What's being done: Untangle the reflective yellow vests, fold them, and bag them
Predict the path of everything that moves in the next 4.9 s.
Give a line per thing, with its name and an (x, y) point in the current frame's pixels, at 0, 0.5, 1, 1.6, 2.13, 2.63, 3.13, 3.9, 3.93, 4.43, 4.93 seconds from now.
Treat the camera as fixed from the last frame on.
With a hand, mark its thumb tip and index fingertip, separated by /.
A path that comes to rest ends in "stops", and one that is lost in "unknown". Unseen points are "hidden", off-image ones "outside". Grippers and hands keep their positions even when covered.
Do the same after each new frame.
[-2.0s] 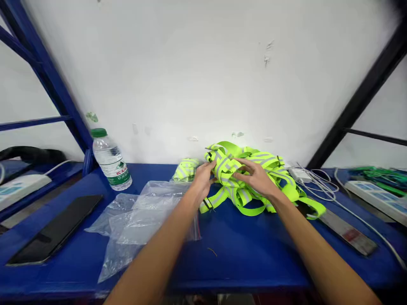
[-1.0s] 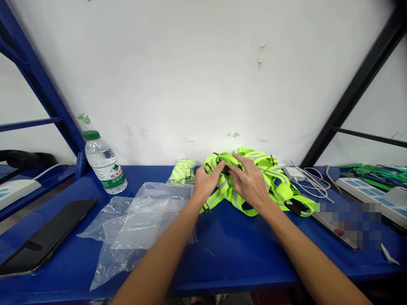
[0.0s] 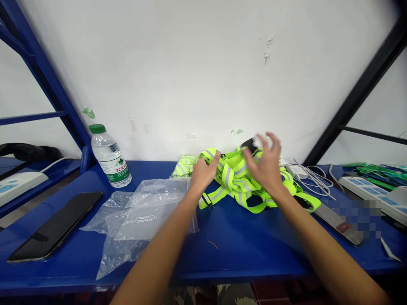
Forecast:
reflective yellow strap vest with black buckle: (229, 174) (213, 173) (222, 183) (222, 183) (222, 183) (222, 183) (222, 183) (213, 176) (213, 176) (211, 171) (211, 173)
folded reflective yellow vest: (184, 167) (187, 165) (204, 161) (209, 162) (225, 159) (218, 168) (270, 165) hidden hidden hidden hidden
small clear zip bag: (183, 169) (186, 167) (203, 162) (210, 162) (226, 158) (219, 166) (168, 183) (163, 185) stops
left hand: (219, 154)/(212, 167) (191, 169)/(183, 161) (198, 158)/(196, 163) (200, 157)/(201, 162) (208, 149)/(206, 154) (195, 147)/(194, 157) (159, 169)/(152, 164) (220, 160)/(209, 163) (220, 160)/(209, 163) (206, 166)/(201, 157) (211, 158)/(204, 154)
right hand: (247, 155)/(257, 139) (221, 173)/(221, 164) (203, 170)/(204, 171) (222, 164)/(220, 162) (241, 161)/(243, 160) (235, 171)/(233, 178) (294, 149)/(288, 150) (229, 178)/(220, 172) (230, 178)/(219, 174) (225, 162)/(222, 159) (217, 170)/(220, 162)

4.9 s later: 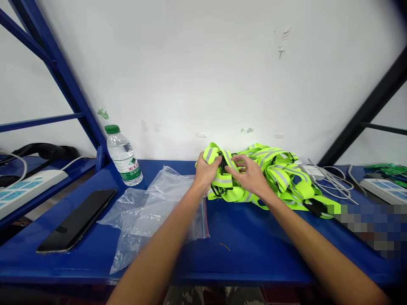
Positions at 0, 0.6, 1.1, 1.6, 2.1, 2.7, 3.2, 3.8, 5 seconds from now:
reflective yellow strap vest with black buckle: (222, 172) (227, 172) (235, 168) (227, 173) (225, 168) (229, 171) (229, 162) (229, 163) (230, 169)
small clear zip bag: (173, 184) (173, 184) (173, 184) (179, 183) (158, 173) (164, 206) (162, 192) stops
stack of clear zip bags: (153, 219) (153, 219) (153, 219) (153, 219) (153, 219) (153, 221) (146, 209) stops
left hand: (222, 156)/(214, 153) (227, 158)/(219, 147) (218, 154)/(204, 142) (186, 200)/(194, 174) (168, 188)/(182, 174) (206, 219)/(197, 191) (226, 182)/(211, 160) (226, 172)/(224, 167) (222, 178)/(216, 171)
right hand: (228, 169)/(230, 161) (233, 170)/(236, 164) (268, 148)/(273, 136) (232, 189)/(227, 164) (232, 172)/(229, 161) (230, 198)/(233, 173) (233, 173)/(232, 161) (250, 165)/(246, 164) (225, 160)/(222, 158)

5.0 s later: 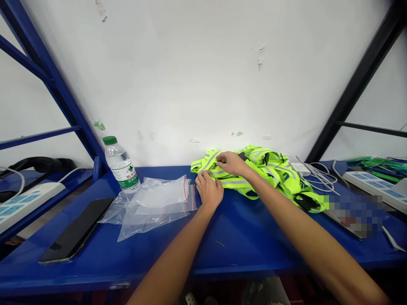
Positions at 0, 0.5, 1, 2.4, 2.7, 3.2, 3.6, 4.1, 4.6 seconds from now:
reflective yellow strap vest with black buckle: (223, 171) (218, 171) (227, 166) (251, 167) (254, 168) (237, 182) (235, 184) (236, 177) (244, 183)
left hand: (216, 180)/(210, 173) (216, 179)/(210, 172) (217, 174)/(212, 167) (199, 166)/(197, 156) (186, 147)/(182, 142) (210, 154)/(209, 146) (206, 174)/(203, 168) (205, 138)/(199, 135) (215, 180)/(212, 160)
right hand: (217, 163)/(215, 161) (221, 169)/(220, 155) (228, 151)/(228, 149) unknown

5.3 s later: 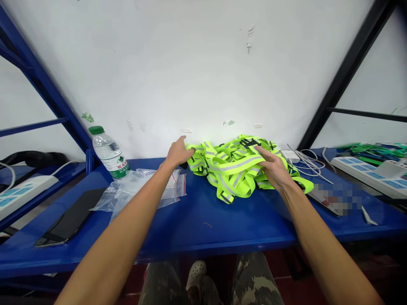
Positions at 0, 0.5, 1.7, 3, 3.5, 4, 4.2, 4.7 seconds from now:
reflective yellow strap vest with black buckle: (229, 169) (222, 156) (219, 162) (248, 146) (232, 162) (221, 170) (222, 171) (229, 168)
left hand: (193, 150)/(186, 139) (177, 128)/(172, 127) (178, 136)/(170, 124) (198, 132)/(194, 136) (202, 128)/(201, 119) unknown
right hand: (254, 162)/(254, 147) (260, 156)/(271, 135) (271, 140)/(275, 137) unknown

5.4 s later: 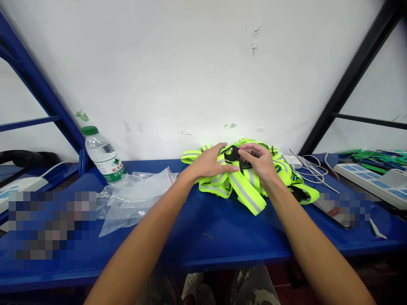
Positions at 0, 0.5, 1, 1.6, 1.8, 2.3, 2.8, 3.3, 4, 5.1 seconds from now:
reflective yellow strap vest with black buckle: (230, 176) (229, 178) (230, 188) (225, 182) (226, 170) (217, 170) (215, 175) stops
left hand: (237, 172)/(233, 149) (217, 151)/(219, 149) (238, 181)/(235, 176) (222, 161)/(219, 156) (208, 149)/(206, 149) (203, 156)/(204, 157) (213, 174)/(209, 166) (214, 178)/(210, 169) (217, 175)/(211, 169) (221, 165)/(215, 164)
right hand: (238, 151)/(240, 149) (236, 150)/(236, 153) (240, 146)/(237, 156) (230, 167)/(226, 167) (249, 122)/(250, 125) (238, 159)/(242, 157) (238, 176)/(233, 173) (239, 178)/(232, 177) (237, 180)/(232, 179) (235, 183)/(231, 180)

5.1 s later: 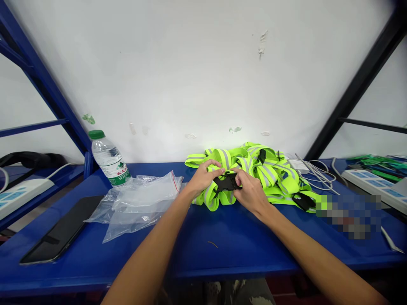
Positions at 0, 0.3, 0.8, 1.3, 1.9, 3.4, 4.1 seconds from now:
reflective yellow strap vest with black buckle: (221, 180) (222, 179) (226, 178) (224, 171) (242, 165) (227, 179) (227, 190)
left hand: (227, 170)/(220, 169) (226, 169)/(221, 168) (230, 178)/(219, 162) (186, 158)/(190, 152) (194, 152)/(194, 146) (197, 138)/(194, 141) (216, 134)/(214, 140)
right hand: (241, 188)/(237, 186) (241, 187)/(238, 186) (246, 180)/(248, 178) (265, 165)/(258, 156) (312, 134)/(309, 129) (254, 181)/(250, 183) (233, 172)/(236, 163)

